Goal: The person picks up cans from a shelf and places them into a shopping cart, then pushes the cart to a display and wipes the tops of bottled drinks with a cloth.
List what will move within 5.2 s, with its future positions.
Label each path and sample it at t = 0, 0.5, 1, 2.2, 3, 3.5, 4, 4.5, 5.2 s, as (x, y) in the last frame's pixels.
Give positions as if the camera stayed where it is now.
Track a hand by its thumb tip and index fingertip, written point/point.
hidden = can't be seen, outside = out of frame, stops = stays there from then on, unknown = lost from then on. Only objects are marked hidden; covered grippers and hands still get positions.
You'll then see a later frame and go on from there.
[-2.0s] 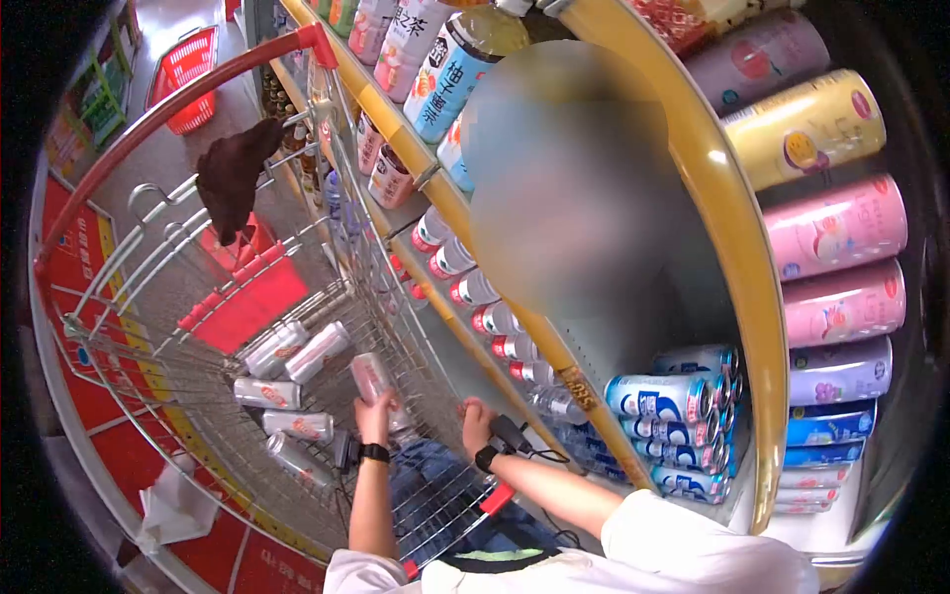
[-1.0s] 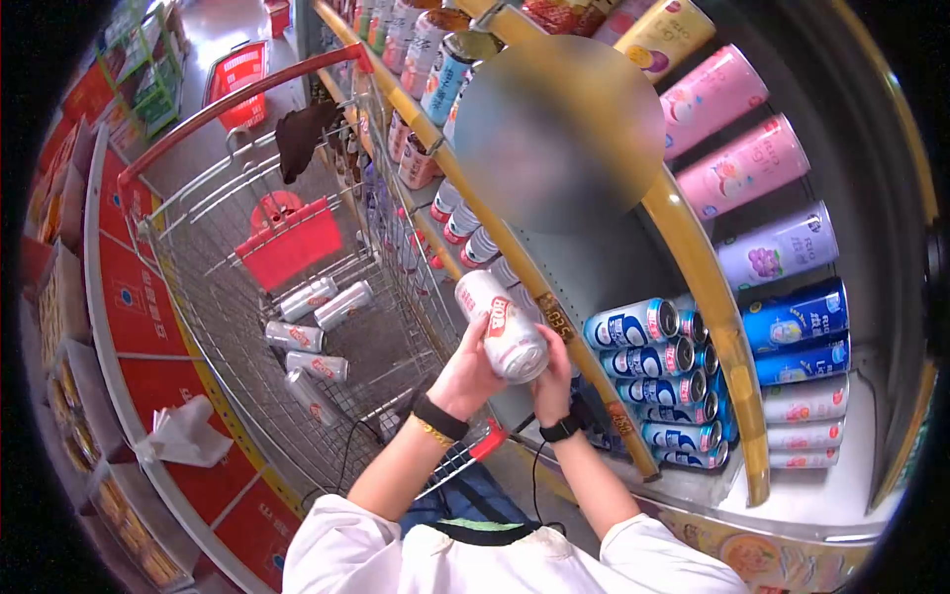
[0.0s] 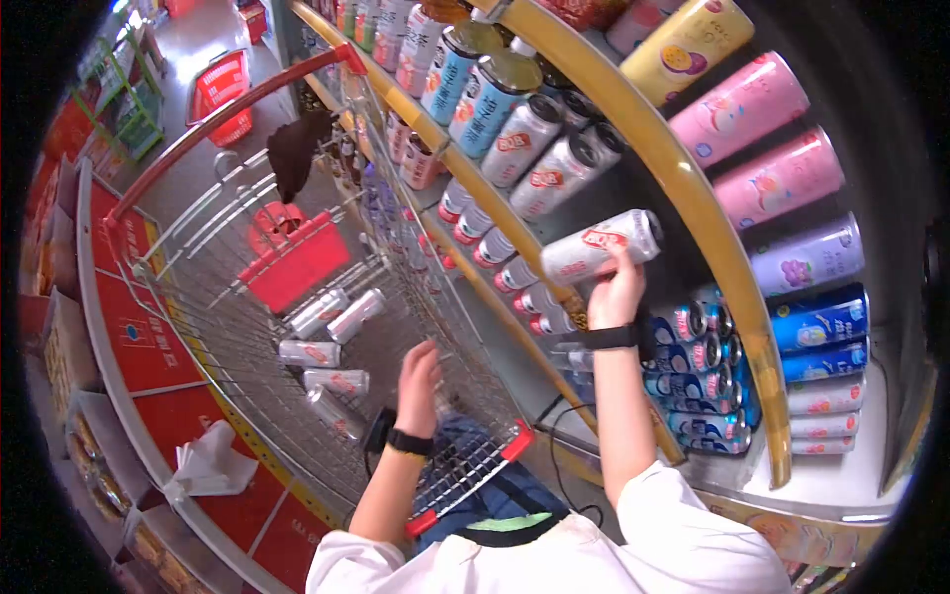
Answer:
silver HQB can: (600, 247) (607, 222) (610, 217) hidden hidden hidden hidden (635, 166) (635, 166)
silver HQB can: (334, 411) (334, 411) (333, 413) (548, 298) (635, 239) (615, 220) (598, 220) (593, 209) (596, 206)
left hand: (431, 352)/(432, 342) (346, 396)/(341, 381) (338, 399)/(312, 387) (518, 317)/(496, 300) (427, 353)/(414, 344) (390, 388)/(383, 387) (388, 395)/(379, 395) (363, 397)/(348, 402) (354, 388)/(352, 400)
right hand: (612, 247)/(622, 238) (601, 224)/(630, 211) (593, 220)/(623, 212) (575, 292)/(564, 284) (610, 239)/(640, 226) (581, 226)/(632, 211) (566, 240)/(606, 236) (558, 229)/(599, 225) (562, 221)/(608, 213)

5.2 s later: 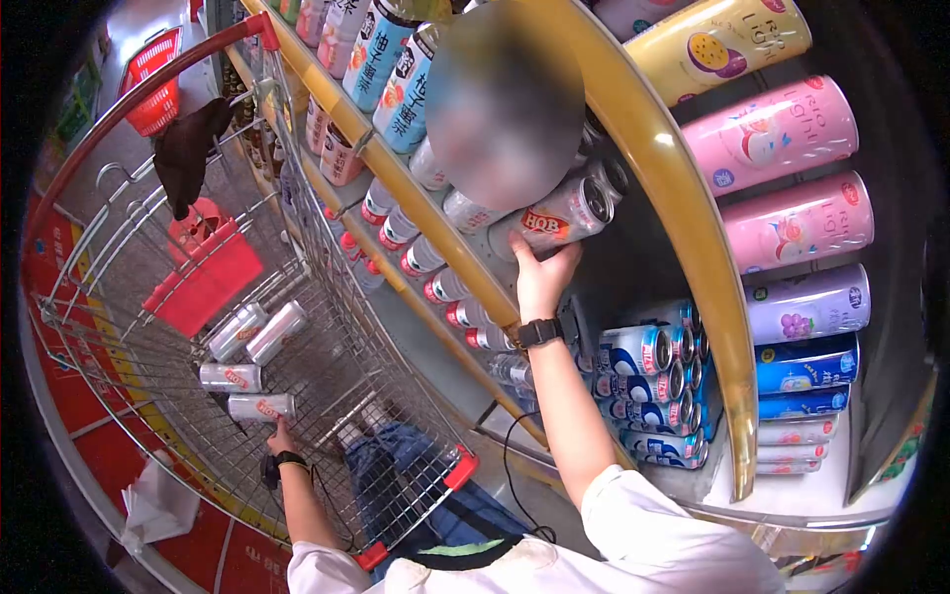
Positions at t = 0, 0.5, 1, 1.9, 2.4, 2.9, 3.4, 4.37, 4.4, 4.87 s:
silver HQB can: (552, 220) (558, 210) (565, 207) (591, 205) stops
silver HQB can: (261, 405) (261, 407) (260, 407) (308, 384) (410, 390) (476, 376) (577, 280) hidden hidden hidden
left hand: (282, 413)/(283, 425) (270, 402)/(273, 405) (265, 394)/(272, 408) (323, 408)/(316, 395) (418, 401)/(411, 381) (469, 401)/(476, 378) (334, 407)/(342, 405) unknown
right hand: (509, 236)/(564, 226) (520, 225)/(568, 214) (531, 223)/(576, 211) (427, 330)/(423, 320) (429, 382)/(438, 355) (496, 396)/(522, 358) (572, 283)/(618, 265) unknown

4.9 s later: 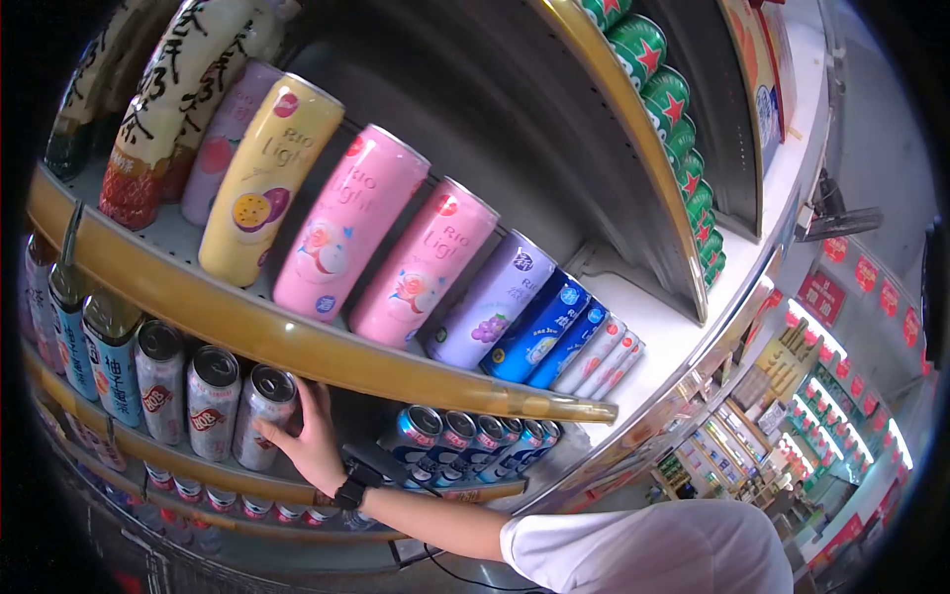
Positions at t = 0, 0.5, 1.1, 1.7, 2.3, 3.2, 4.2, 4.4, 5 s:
silver HQB can: hidden outside (327, 521) (327, 404) (335, 368) (327, 376) hidden hidden hidden
silver HQB can: hidden hidden hidden hidden hidden hidden outside outside (345, 423)

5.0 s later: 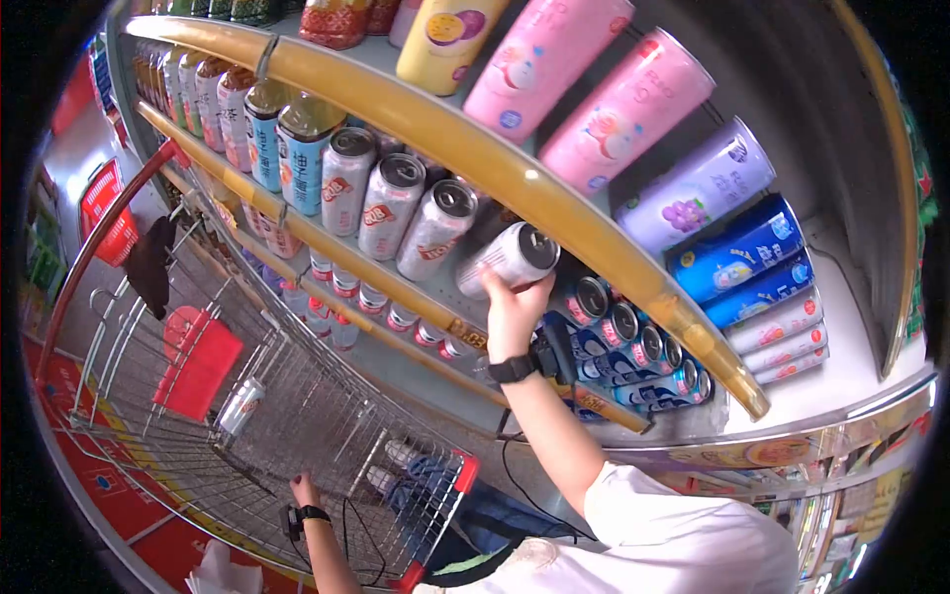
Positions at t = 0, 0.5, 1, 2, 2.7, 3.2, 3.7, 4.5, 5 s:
silver HQB can: (508, 261) (500, 238) (521, 217) (492, 233) (492, 233) hidden hidden hidden hidden
silver HQB can: (240, 405) (240, 405) (246, 401) (322, 417) (482, 313) (495, 263) (483, 265) stops
left hand: (303, 469)/(296, 472) (254, 441)/(228, 424) (244, 419)/(230, 405) (350, 444)/(318, 428) (391, 430)/(369, 409) (382, 470)/(374, 460) (424, 505)/(413, 493) (430, 536)/(414, 521) (426, 559)/(412, 545)
right hand: (483, 269)/(528, 252) (487, 235)/(529, 222) (493, 238)/(524, 218) (362, 400)/(385, 373) (466, 322)/(500, 297) (469, 273)/(513, 260) (460, 287)/(506, 267) (457, 490)/(452, 483) (501, 517)/(496, 509)

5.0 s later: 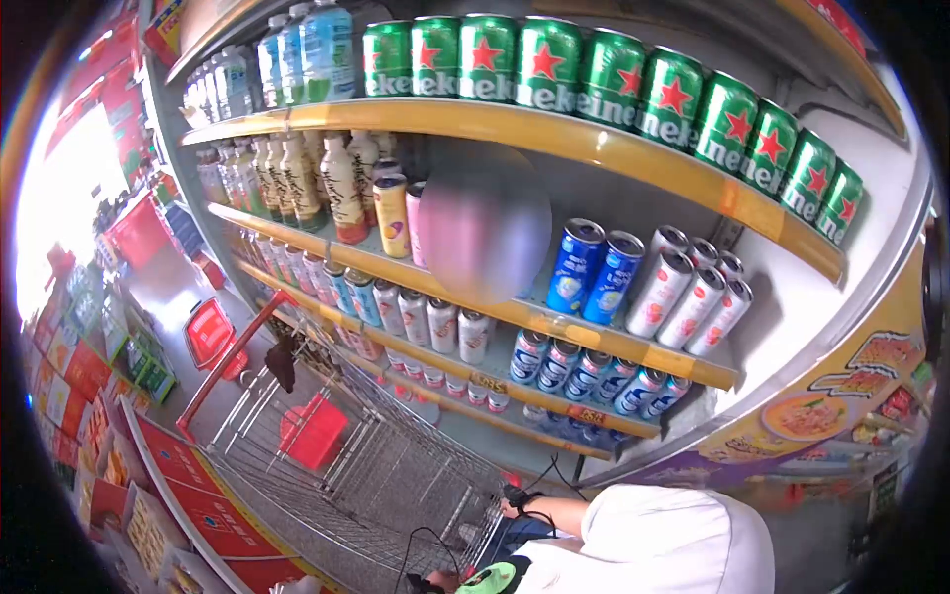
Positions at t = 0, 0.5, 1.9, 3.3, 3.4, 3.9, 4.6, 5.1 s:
wire shopping cart with red handle: (361, 468) (377, 480) (418, 513) (491, 582) (496, 583) outside (572, 590) (591, 584)
left hand: (474, 557)/(465, 550) (499, 562)/(491, 555) outside outside outside outside outside outside
right hand: (545, 529)/(543, 525) (539, 524)/(533, 521) (609, 539)/(590, 533) (680, 568)/(667, 566) (685, 568)/(670, 567) (711, 561)/(698, 560) (735, 555)/(721, 555) (747, 554)/(736, 552)

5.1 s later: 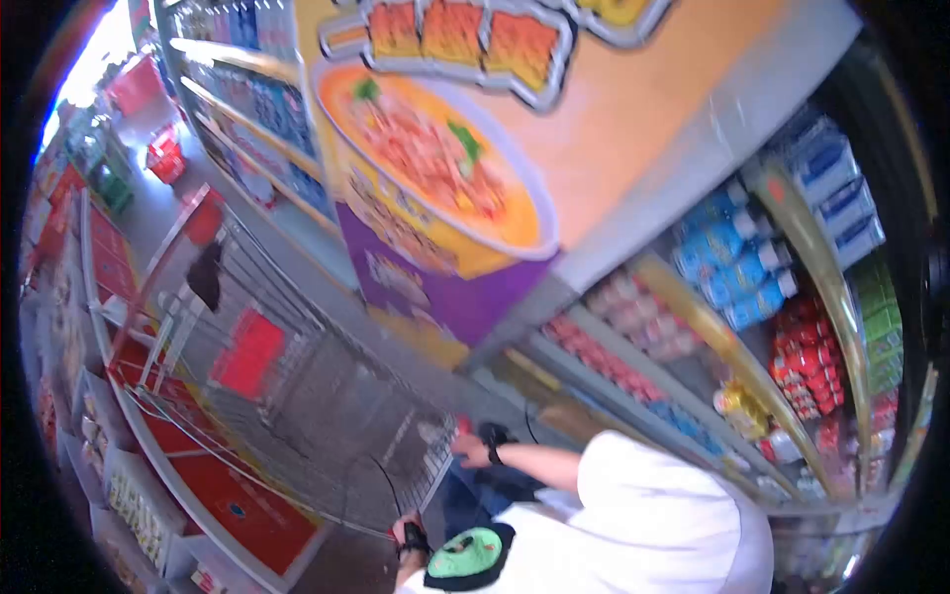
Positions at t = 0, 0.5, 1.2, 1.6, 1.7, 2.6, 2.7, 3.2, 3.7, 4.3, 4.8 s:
wire shopping cart with red handle: (289, 383) (333, 401) (399, 432) (429, 435) (441, 440) (504, 479) (502, 477) (464, 471) (408, 442) (366, 412) (323, 385)
left hand: (412, 514)/(415, 519) (456, 539)/(454, 536) (507, 562)/(500, 541) (512, 558)/(508, 546) (520, 555)/(516, 548) (572, 579)/(570, 570) (581, 579)/(579, 573) (583, 579)/(571, 570) (542, 573)/(534, 571) (507, 556)/(496, 545) (446, 548)/(440, 544)

